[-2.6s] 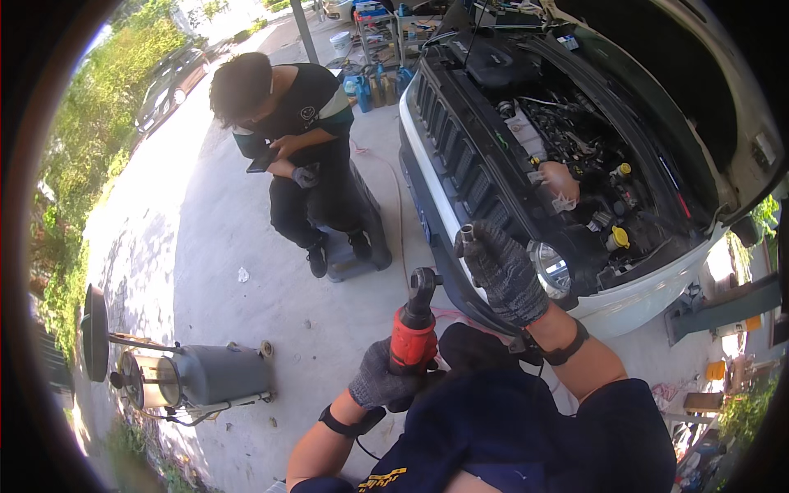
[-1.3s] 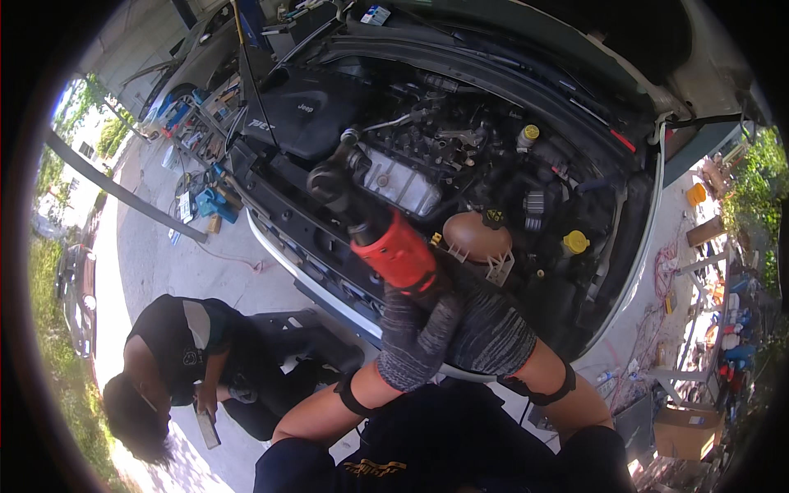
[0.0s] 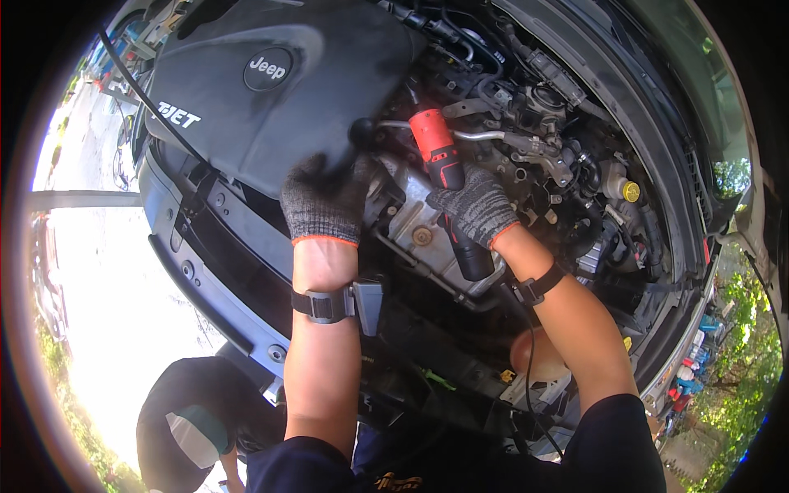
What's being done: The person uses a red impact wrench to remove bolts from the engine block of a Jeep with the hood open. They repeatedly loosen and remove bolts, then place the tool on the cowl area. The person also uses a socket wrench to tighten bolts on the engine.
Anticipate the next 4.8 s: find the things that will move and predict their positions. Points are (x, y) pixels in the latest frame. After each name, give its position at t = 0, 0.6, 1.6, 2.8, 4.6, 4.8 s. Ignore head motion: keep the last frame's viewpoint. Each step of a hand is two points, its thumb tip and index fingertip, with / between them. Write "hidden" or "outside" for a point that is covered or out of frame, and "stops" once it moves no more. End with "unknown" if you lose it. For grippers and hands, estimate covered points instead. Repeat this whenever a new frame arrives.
red and black cordless ratchet wrench: (435, 142) (425, 145) (429, 143) (430, 139) (445, 107) (451, 108)
left hand: (310, 153)/(331, 136) (312, 144)/(336, 129) (318, 147)/(335, 129) (371, 159)/(358, 175) (433, 132)/(413, 119) (438, 115)/(426, 96)
right hand: (428, 196)/(439, 191) (422, 199)/(438, 179) (435, 192)/(451, 160) (436, 193)/(455, 179) (479, 139)/(479, 123) (501, 149)/(507, 133)

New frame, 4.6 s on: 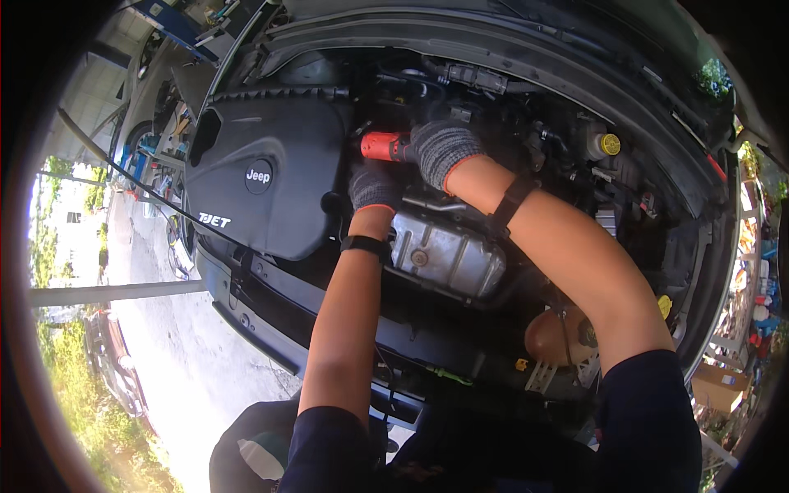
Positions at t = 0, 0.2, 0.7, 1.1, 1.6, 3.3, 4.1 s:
red and black cordless ratchet wrench: (388, 147) (394, 145) (472, 171) (467, 179) (465, 179) (429, 198) (425, 197)
left hand: (400, 166)/(383, 162) (402, 150)/(389, 138) (400, 165)/(390, 149) (402, 174)/(394, 152) (401, 154)/(395, 153) (398, 174)/(391, 174) (391, 179)/(386, 174)
right hand: (425, 159)/(423, 146) (447, 159)/(451, 143) (495, 218)/(504, 188) (485, 224)/(495, 199) (476, 226)/(488, 204) (447, 241)/(461, 222) (445, 238)/(461, 218)

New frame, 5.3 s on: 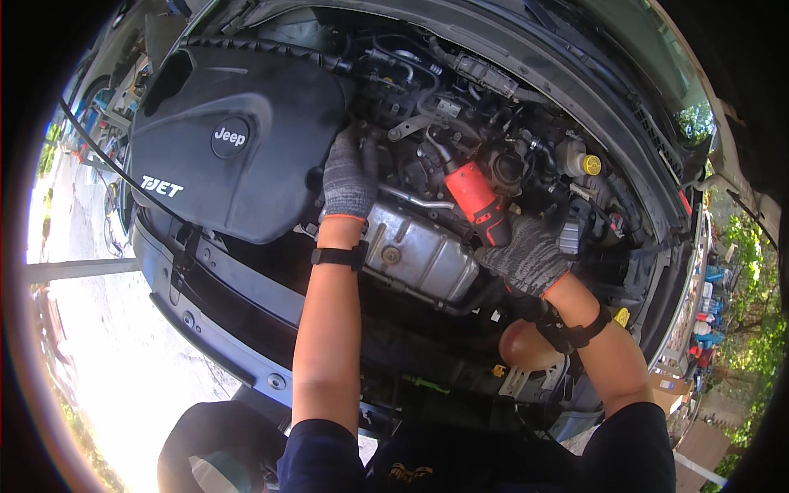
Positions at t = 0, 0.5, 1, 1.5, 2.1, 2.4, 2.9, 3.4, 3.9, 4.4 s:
red and black cordless ratchet wrench: (475, 198) (449, 213) (447, 215) (451, 215) (452, 215) (451, 215) (506, 217) (483, 228) (469, 235) (467, 242)
left hand: (369, 140)/(359, 133) (375, 140)/(377, 145) (405, 179)/(394, 161) (407, 182)/(397, 166) (407, 186)/(399, 166) (407, 183)/(399, 166) (405, 172)/(397, 158) (346, 115)/(363, 120) (412, 146)/(421, 154) (439, 189)/(441, 173)
right hand: (475, 252)/(484, 232) (459, 265)/(471, 248) (457, 265)/(469, 247) (459, 266)/(470, 248) (460, 266)/(473, 252) (462, 268)/(475, 254) (503, 272)/(513, 251) (488, 282)/(498, 265) (462, 288)/(477, 282) (458, 291)/(474, 278)

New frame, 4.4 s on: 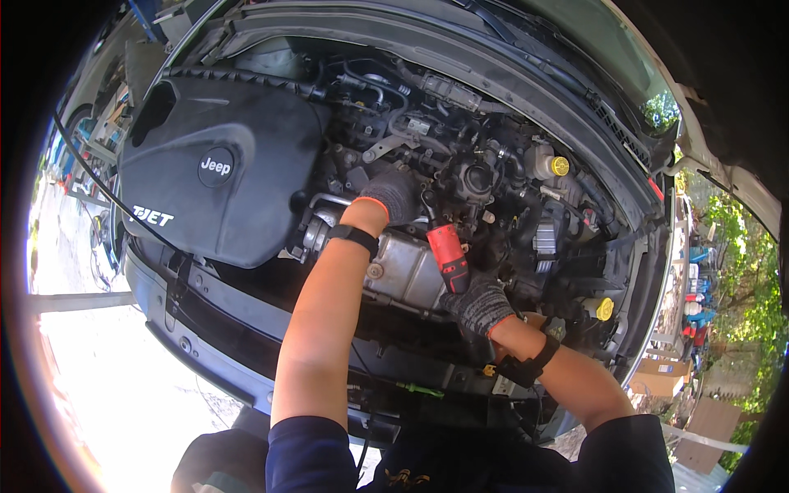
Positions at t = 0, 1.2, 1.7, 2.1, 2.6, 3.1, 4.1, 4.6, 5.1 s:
red and black cordless ratchet wrench: (448, 251) (441, 249) (516, 254) (620, 295) (638, 315) (647, 315) (671, 285) (601, 313) (274, 334)
chrome socket with extension: hidden hidden hidden (647, 224) (666, 246) (676, 255) (698, 224) (523, 267) (220, 312)
left hand: (416, 203)/(417, 189) (407, 208)/(402, 194) (422, 209)/(423, 196) (448, 53)/(442, 60) (493, 13)/outside (594, 92)/(594, 88) (494, 349)/(496, 329) (336, 420)/(332, 412) (327, 387)/(315, 381)
right hand: (443, 298)/(457, 285) (427, 295)/(441, 276) (489, 310)/(496, 293) (579, 344)/(577, 324) (609, 354)/(608, 333) (619, 349)/(617, 336) (646, 307)/(659, 290) (597, 314)/(621, 279) (317, 337)/(316, 287)

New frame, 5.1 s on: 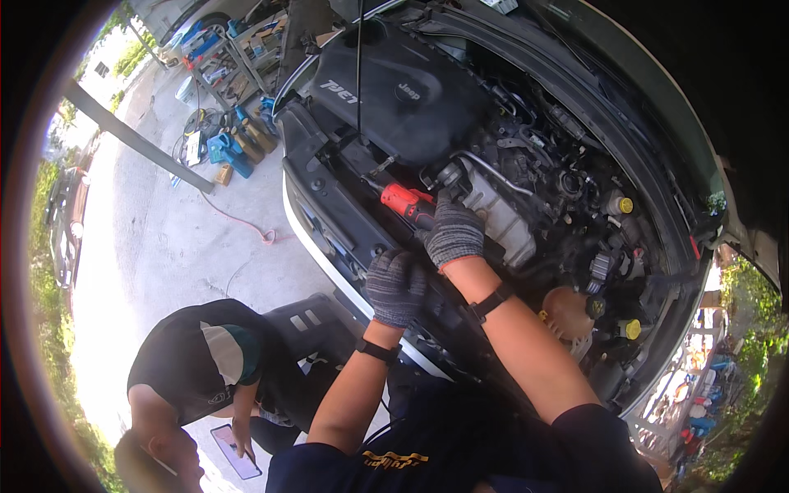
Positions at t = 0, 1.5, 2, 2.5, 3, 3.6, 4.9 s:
red and black cordless ratchet wrench: (408, 203) (383, 195) stops
chrome socket with extension: (385, 164) (363, 142) stops
round black engine valve assembly with silver pipe: (571, 182) (575, 187) (567, 161) (559, 142) (556, 133) stops
left hand: (419, 267)/(415, 255) (530, 217)/(529, 215) (552, 228)/(552, 224) (550, 232)/(548, 228) (550, 236)/(547, 230) (554, 250)/(545, 238) (507, 176)/(486, 166)
right hand: (426, 233)/(446, 196) (568, 192)/(564, 194) (568, 168)/(564, 168) (565, 147)/(559, 153) (565, 138)/(556, 141) stops

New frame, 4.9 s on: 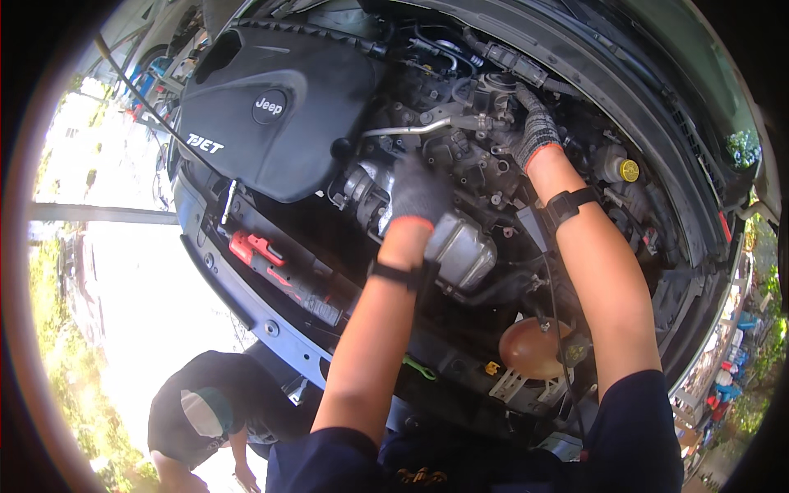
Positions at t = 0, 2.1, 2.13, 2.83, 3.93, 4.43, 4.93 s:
round black engine valve assembly with silver pipe: (499, 84) (516, 84) (518, 85) (502, 87) (503, 95) (506, 93) (497, 84)
left hand: (438, 164)/(410, 155) (498, 267)/(490, 259) (494, 269)/(486, 262) (472, 283)/(464, 267) (471, 279)/(460, 258) (475, 280)/(465, 265) (477, 279)/(467, 265)
right hand: (518, 84)/(508, 85) (541, 90)/(532, 98) (539, 89)/(532, 98) (521, 85)/(513, 96) (522, 137)/(513, 129) (523, 121)/(515, 112) (523, 95)/(512, 96)

